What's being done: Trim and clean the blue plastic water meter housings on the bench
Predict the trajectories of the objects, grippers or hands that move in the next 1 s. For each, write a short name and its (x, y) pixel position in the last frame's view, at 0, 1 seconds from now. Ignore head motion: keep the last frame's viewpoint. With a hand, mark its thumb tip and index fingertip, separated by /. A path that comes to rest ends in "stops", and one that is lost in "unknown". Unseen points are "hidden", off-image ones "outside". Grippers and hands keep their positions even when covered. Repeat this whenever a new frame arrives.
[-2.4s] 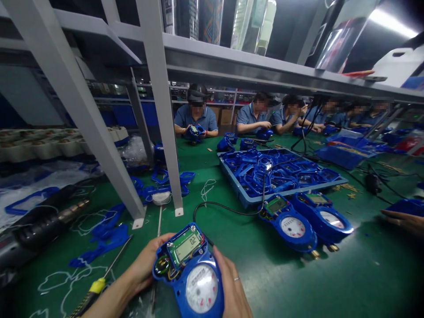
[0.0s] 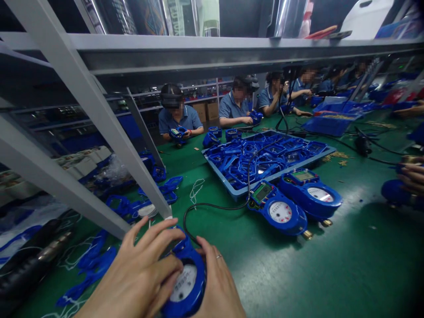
left hand: (182, 271)/(181, 282) (187, 267)/(183, 272)
right hand: outside/(196, 242) (196, 278)/(191, 245)

